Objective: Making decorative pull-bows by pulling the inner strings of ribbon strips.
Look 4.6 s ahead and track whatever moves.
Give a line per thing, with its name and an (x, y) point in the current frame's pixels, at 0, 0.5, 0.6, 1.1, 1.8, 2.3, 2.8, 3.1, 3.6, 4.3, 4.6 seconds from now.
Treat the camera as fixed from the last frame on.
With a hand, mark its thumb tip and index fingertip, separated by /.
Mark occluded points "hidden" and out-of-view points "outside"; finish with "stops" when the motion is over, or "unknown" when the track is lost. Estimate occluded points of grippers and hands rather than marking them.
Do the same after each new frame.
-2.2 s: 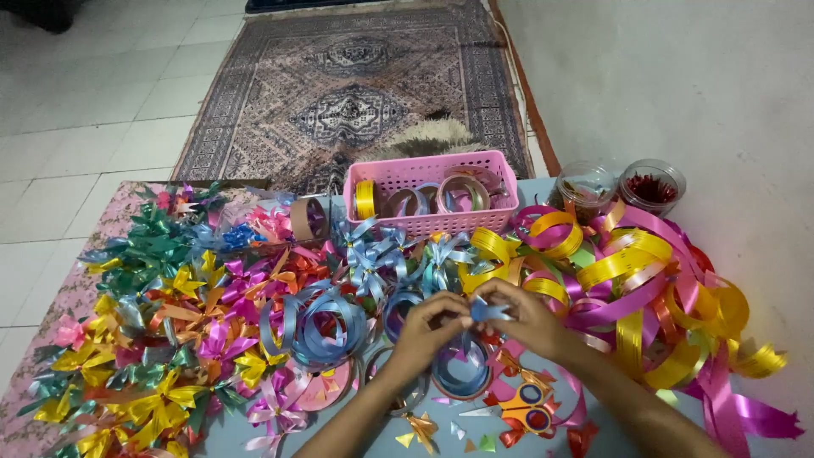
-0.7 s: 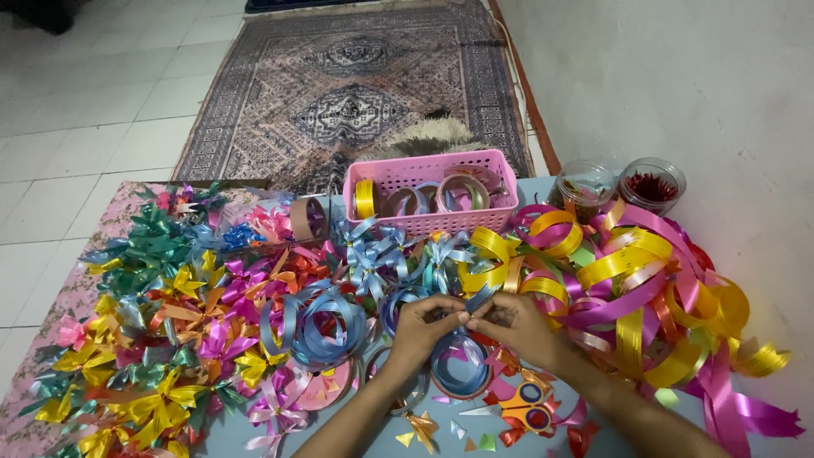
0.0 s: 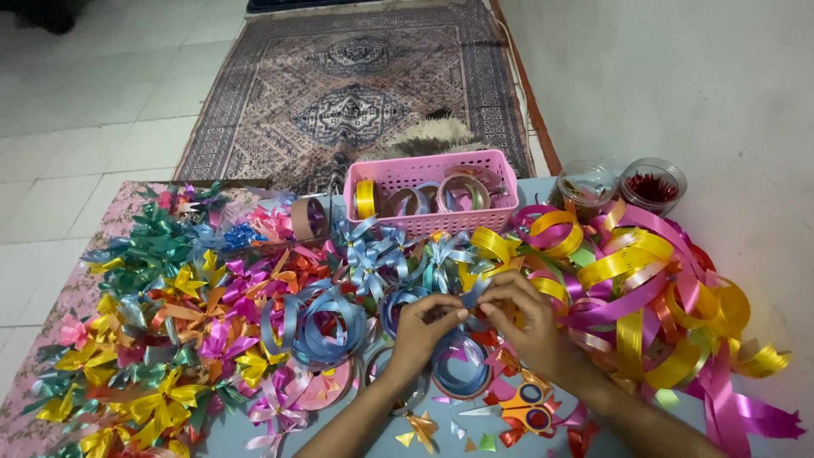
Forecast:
light blue ribbon bow: (473, 299) (471, 302) (472, 305) (462, 323) (460, 307) (474, 313) (465, 321) (470, 310) (452, 296) (327, 246) (330, 250)
left hand: (464, 317)/(464, 307) (467, 320)/(468, 298) (467, 320)/(469, 301) (474, 335)/(477, 325) (455, 311)/(456, 311) (469, 324)/(474, 318) (474, 329)/(470, 326) (460, 313)/(457, 314) (441, 299)/(442, 294) (322, 263)/(306, 250) (323, 260)/(303, 245)
right hand: (484, 311)/(481, 304) (484, 308)/(480, 296) (483, 309)/(481, 302) (469, 327)/(467, 323) (475, 319)/(480, 324) (480, 318)/(469, 296) (472, 328)/(474, 326) (466, 334)/(463, 305) (470, 320)/(466, 313) (465, 327)/(462, 323) (457, 350)/(445, 340)

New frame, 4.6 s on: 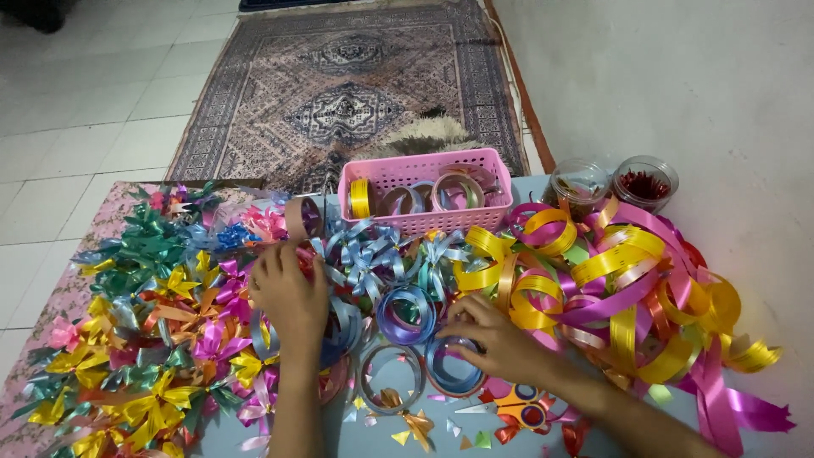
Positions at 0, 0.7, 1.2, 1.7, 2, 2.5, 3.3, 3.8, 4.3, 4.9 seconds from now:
light blue ribbon strip: hidden (446, 327) (460, 310) (461, 314) (466, 303) (449, 296) (462, 307) (457, 312) stops
left hand: (318, 260)/(298, 244) (449, 321)/(452, 299) (453, 332)/(458, 313) (451, 318)/(460, 322) (443, 321)/(455, 319) (450, 328)/(447, 323) (446, 315)/(432, 311) (460, 330)/(446, 316) (450, 312)/(446, 301) (458, 318)/(451, 321)
right hand: (453, 349)/(441, 339) (451, 345)/(448, 340) (480, 310)/(484, 304) (485, 327)/(478, 308) (508, 294)/(490, 268) (510, 286)/(497, 258) (482, 315)/(484, 305) (470, 320)/(470, 311) stops

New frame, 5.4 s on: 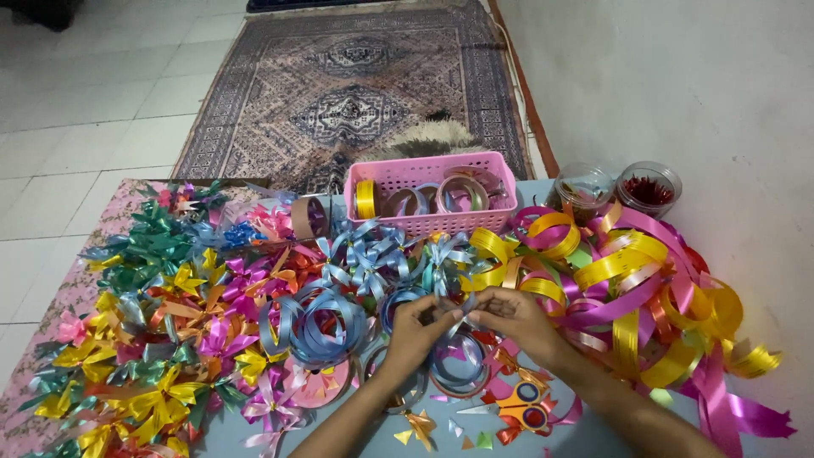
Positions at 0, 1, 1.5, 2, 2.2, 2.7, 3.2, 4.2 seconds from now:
left hand: (461, 314)/(456, 316) (471, 337)/(467, 330) (453, 331)/(464, 320) (458, 331)/(467, 319) (462, 333)/(468, 318) (465, 325)/(469, 320) (468, 326)/(469, 325) (463, 321)/(465, 318)
right hand: (469, 319)/(470, 314) (487, 305)/(477, 306) (474, 322)/(475, 318) (474, 322)/(469, 314) (476, 321)/(473, 313) (477, 324)/(470, 306) (475, 325)/(469, 308) (533, 259)/(526, 248)

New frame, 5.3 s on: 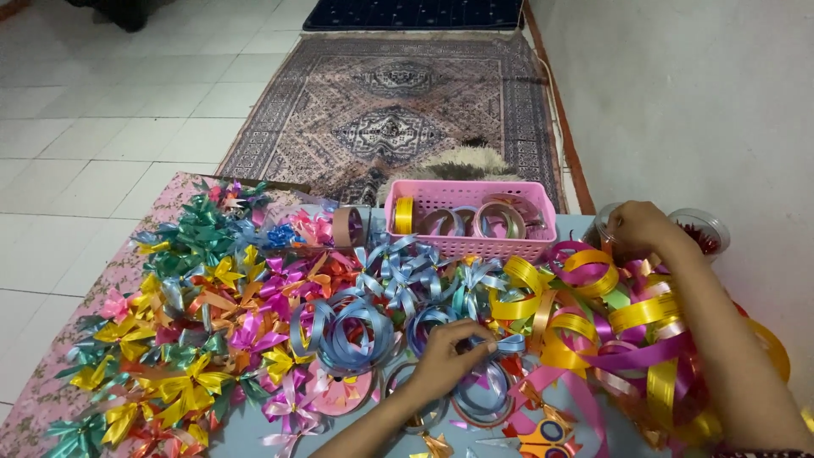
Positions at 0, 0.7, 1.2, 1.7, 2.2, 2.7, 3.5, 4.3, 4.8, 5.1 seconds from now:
light blue ribbon strip: (504, 345) (504, 347) (506, 352) (500, 334) (505, 344) (478, 315) (494, 328) stops
gold twist tie: hidden hidden (541, 301) (522, 331) (519, 347) (513, 325) (497, 340) (501, 342) stops
left hand: (493, 349)/(496, 345) (493, 350)/(496, 347) (495, 355)/(495, 354) (484, 339)/(488, 337) (491, 349)/(494, 345) (467, 322)/(471, 318) (485, 341)/(486, 339) stops
right hand: (621, 245)/(614, 243) (632, 233)/(631, 228) (553, 306)/(546, 293) (523, 342)/(517, 328) (511, 358)/(505, 342) (525, 334)/(522, 322) (498, 350)/(494, 343) stops

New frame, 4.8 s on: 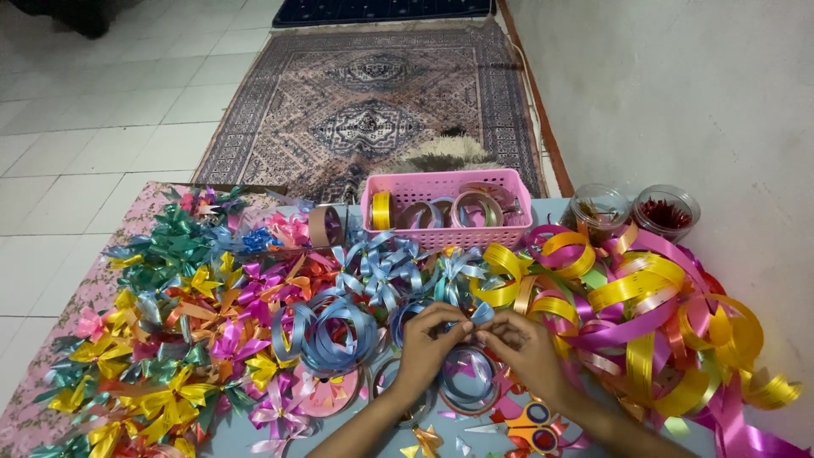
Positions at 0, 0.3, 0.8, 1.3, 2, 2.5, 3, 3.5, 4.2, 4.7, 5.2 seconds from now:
light blue ribbon strip: (480, 318) (481, 318) (469, 314) (458, 300) (481, 320) (483, 314) (478, 267) (463, 266) (459, 265) (458, 267) (465, 274)
left hand: (470, 328)/(471, 325) (471, 328)/(472, 326) (457, 318)/(468, 320) (442, 304)/(453, 302) (471, 330)/(476, 332) (457, 319)/(455, 323) (470, 285)/(468, 280) (451, 275)/(441, 279) (466, 287)/(454, 277) (465, 285)/(456, 282) (473, 294)/(471, 291)
right hand: (482, 340)/(482, 327) (482, 339)/(482, 332) (485, 338)/(483, 320) (498, 328)/(495, 307) (498, 330)/(489, 312) (527, 328)/(512, 306) (519, 260)/(515, 252) (486, 281)/(484, 271) (471, 285)/(473, 275) (473, 285)/(471, 274) (482, 263)/(474, 267)

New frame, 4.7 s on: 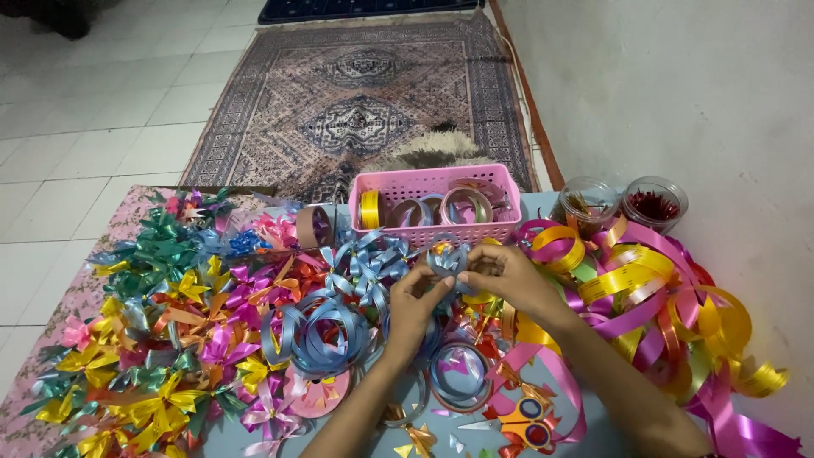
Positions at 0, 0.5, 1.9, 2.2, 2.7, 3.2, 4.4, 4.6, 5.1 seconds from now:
light blue ribbon strip: (448, 265) (455, 272) (461, 276) (460, 282) (461, 271) (442, 259) (446, 263) (448, 264) (452, 266)
gold twist tie: (482, 326) (482, 326) (482, 326) (482, 326) (482, 326) hidden (451, 280) stops
left hand: (455, 282)/(445, 279) (463, 291)/(460, 288) (453, 286)/(460, 277) (458, 293)/(461, 285) (447, 283)/(450, 279) (434, 267)/(434, 267) (440, 276)/(441, 274) (446, 280)/(446, 277) (450, 281)/(451, 280)
right hand: (463, 283)/(461, 271) (471, 260)/(463, 264) (471, 284)/(463, 273) (470, 288)/(462, 275) (481, 259)/(473, 260) (494, 318)/(487, 312) (455, 286)/(453, 281) stops

